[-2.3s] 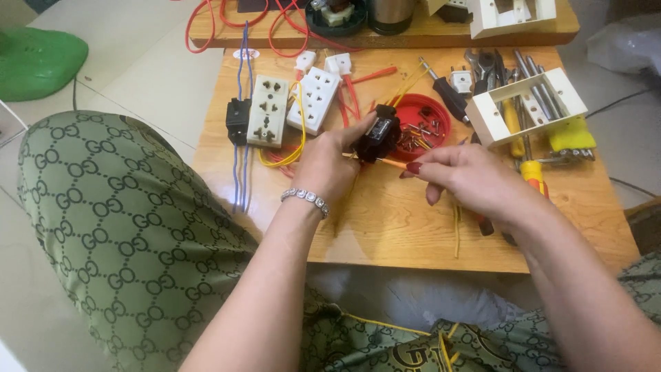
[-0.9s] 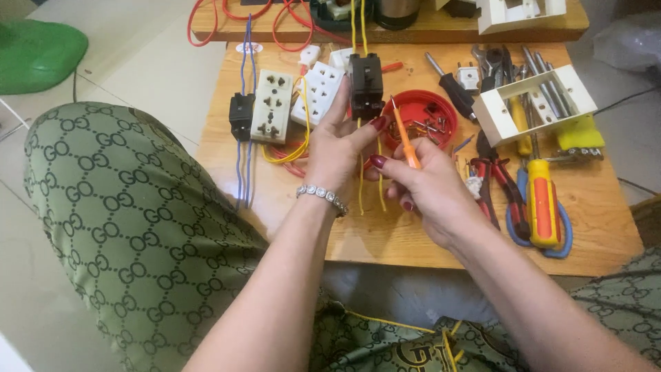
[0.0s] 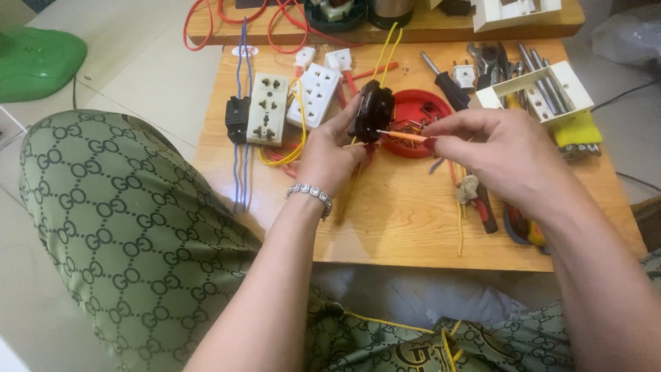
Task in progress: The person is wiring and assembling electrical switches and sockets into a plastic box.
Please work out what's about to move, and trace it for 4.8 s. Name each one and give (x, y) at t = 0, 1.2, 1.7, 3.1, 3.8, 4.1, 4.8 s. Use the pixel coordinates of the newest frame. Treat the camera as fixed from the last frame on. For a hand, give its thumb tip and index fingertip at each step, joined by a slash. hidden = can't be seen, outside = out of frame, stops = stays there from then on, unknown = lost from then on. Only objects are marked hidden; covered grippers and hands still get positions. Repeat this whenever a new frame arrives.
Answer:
black switch with yellow wires: (372, 112) (379, 135) (378, 135) (382, 129) (386, 131) stops
small orange screwdriver: (413, 137) (413, 164) (412, 171) (413, 163) (421, 173) (414, 166) (415, 166)
left hand: (362, 154)/(361, 95) (355, 165)/(372, 115) (355, 165)/(372, 117) (355, 160)/(376, 107) (364, 162)/(379, 108) (368, 160)/(376, 107) (368, 165)/(381, 111)
right hand: (437, 146)/(431, 137) (429, 178)/(427, 166) (421, 168)/(411, 181) (422, 166)/(414, 168) (420, 163)/(406, 177) (420, 180)/(409, 165) (427, 170)/(416, 171)

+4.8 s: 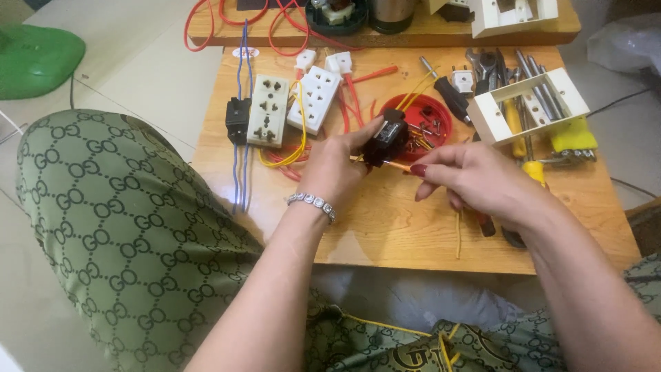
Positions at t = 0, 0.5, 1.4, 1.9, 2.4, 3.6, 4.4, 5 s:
black switch with yellow wires: (386, 138) (390, 141) (356, 92) (359, 93) (327, 108) (323, 117) (329, 110) (334, 110)
small orange screwdriver: (415, 170) (423, 183) (401, 143) (401, 145) (383, 156) (389, 162) stops
left hand: (368, 169)/(381, 115) (371, 171)/(385, 118) (379, 129)/(350, 93) (330, 88)/(353, 99) (286, 93)/(343, 91) (288, 105)/(334, 118) (293, 97)/(350, 111) (299, 95)/(353, 126)
right hand: (427, 174)/(416, 175) (424, 173)/(410, 185) (378, 164)/(381, 162) (375, 167)/(382, 163) (366, 174)/(369, 176) (364, 186)/(369, 176) (361, 188)/(368, 172) (357, 190)/(379, 169)

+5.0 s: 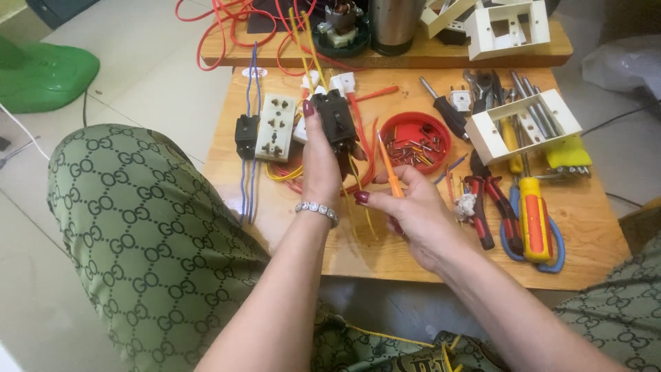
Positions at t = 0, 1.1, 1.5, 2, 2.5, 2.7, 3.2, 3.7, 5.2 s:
black switch with yellow wires: (336, 120) (341, 126) (357, 141) (366, 151) (366, 154) (366, 157) (370, 159) (374, 164) (355, 145)
small orange screwdriver: (389, 170) (406, 159) (400, 173) (402, 182) (406, 187) (399, 191) (408, 197) (405, 199) (389, 184)
left hand: (303, 106)/(354, 135) (311, 109)/(356, 154) (333, 121)/(360, 170) (355, 138)/(359, 176) (356, 138)/(353, 171) (356, 142)/(353, 171) (361, 146)/(356, 171) (367, 145)/(361, 172) (335, 131)/(357, 167)
right hand: (358, 196)/(378, 177) (422, 177)/(409, 165) (410, 184)/(403, 172) (419, 189)/(405, 183) (403, 200)/(395, 186) (409, 205)/(393, 194) (409, 211)/(391, 193) (409, 201)/(400, 200) (395, 190)/(387, 196)

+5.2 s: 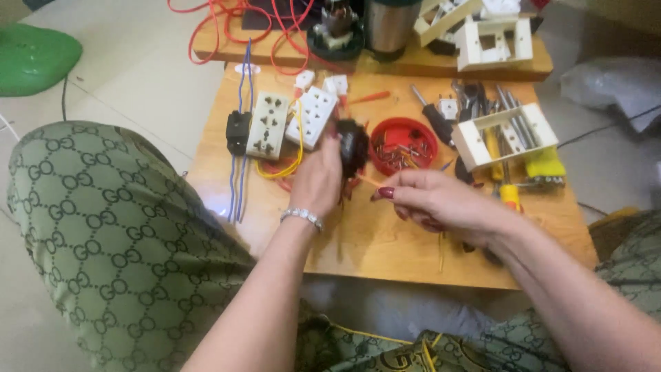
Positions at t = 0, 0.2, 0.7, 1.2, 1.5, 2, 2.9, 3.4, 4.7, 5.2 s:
black switch with yellow wires: (351, 148) (315, 135) (317, 131) (315, 128) (334, 128) (350, 139) (362, 153) (315, 125) (322, 124) (342, 131)
small orange screwdriver: (382, 188) (395, 172) (365, 180) (374, 166) (381, 165) (390, 177) (384, 195) (396, 171) (374, 170) (378, 174)
left hand: (332, 133)/(351, 170) (297, 128)/(332, 149) (299, 131)/(338, 146) (294, 123)/(337, 147) (304, 119)/(344, 149) (328, 131)/(342, 162) (344, 142)/(350, 176) (299, 121)/(333, 140) (295, 118)/(335, 134) (325, 122)/(348, 149)
right hand: (388, 194)/(379, 200) (378, 185)/(379, 181) (345, 201)/(349, 203) (378, 182)/(371, 170) (394, 174)/(386, 167) (398, 180)/(390, 175) (389, 196)/(373, 190) (396, 194)/(393, 180) (386, 190)/(368, 163) (386, 188)/(368, 166)

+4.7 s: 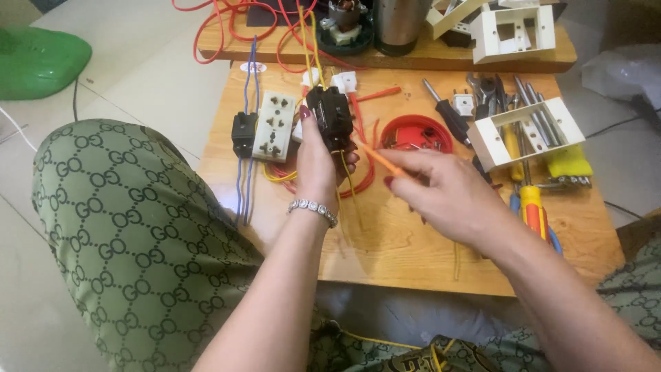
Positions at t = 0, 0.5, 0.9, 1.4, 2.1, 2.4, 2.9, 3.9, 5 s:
black switch with yellow wires: (330, 117) (352, 124) (363, 146) (364, 146) (360, 145) (335, 137) (342, 139) (348, 131) (340, 134)
small orange screwdriver: (386, 163) (392, 168) (390, 176) (388, 185) (391, 180) (407, 175) (403, 170) (416, 151) (399, 167)
left hand: (303, 111)/(345, 128) (334, 115)/(358, 142) (344, 131)/(350, 171) (343, 135)/(351, 166) (341, 134)/(354, 162) (315, 127)/(341, 144) (324, 115)/(350, 134) (338, 115)/(353, 125) (322, 110)/(339, 127)
right hand: (399, 184)/(380, 156) (401, 182)/(380, 159) (398, 187)/(381, 172) (388, 191)/(384, 183) (392, 194)/(382, 185) (416, 193)/(403, 171) (416, 185)/(409, 171) (401, 179)/(406, 171) (413, 179)/(403, 168)

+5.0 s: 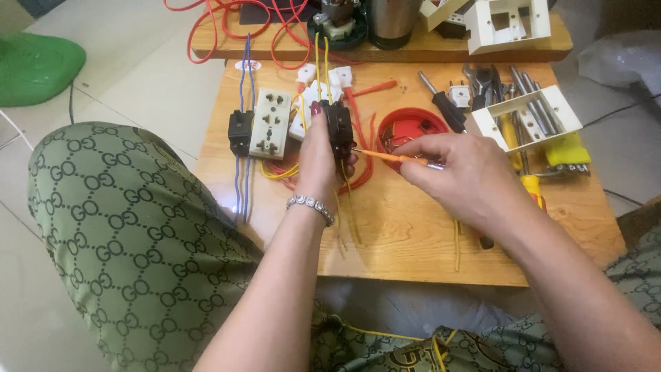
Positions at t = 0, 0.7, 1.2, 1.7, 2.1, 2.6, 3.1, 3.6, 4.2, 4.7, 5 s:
black switch with yellow wires: (338, 127) (360, 138) (362, 138) (375, 148) (368, 145) (263, 109) (246, 80) (260, 87) (279, 97) stops
small orange screwdriver: (397, 158) (398, 172) (388, 182) (395, 193) (396, 190) (463, 129) (468, 149) (473, 168) stops
cream plastic mounting box: (525, 121) (525, 121) (525, 121) (525, 121) (525, 121) (525, 121) (525, 121) (536, 117) (541, 115) (442, 161) (421, 140)
left hand: (318, 103)/(337, 121) (351, 119)/(349, 122) (357, 125)/(360, 128) (367, 135)/(368, 135) (352, 123)/(368, 134) (279, 97)/(268, 114) (254, 81)/(232, 85) (261, 89)/(240, 89) (390, 116)/(373, 85) (431, 196)/(402, 136) (406, 177)/(369, 123)
right hand: (411, 170)/(402, 159) (399, 181)/(391, 167) (396, 192)/(384, 183) (402, 196)/(394, 211) (396, 185)/(382, 204) (462, 147)/(471, 116) (448, 149)/(448, 137) (482, 128)/(478, 121) (494, 141)/(521, 145) (473, 170)/(469, 158) (477, 210)/(505, 206)

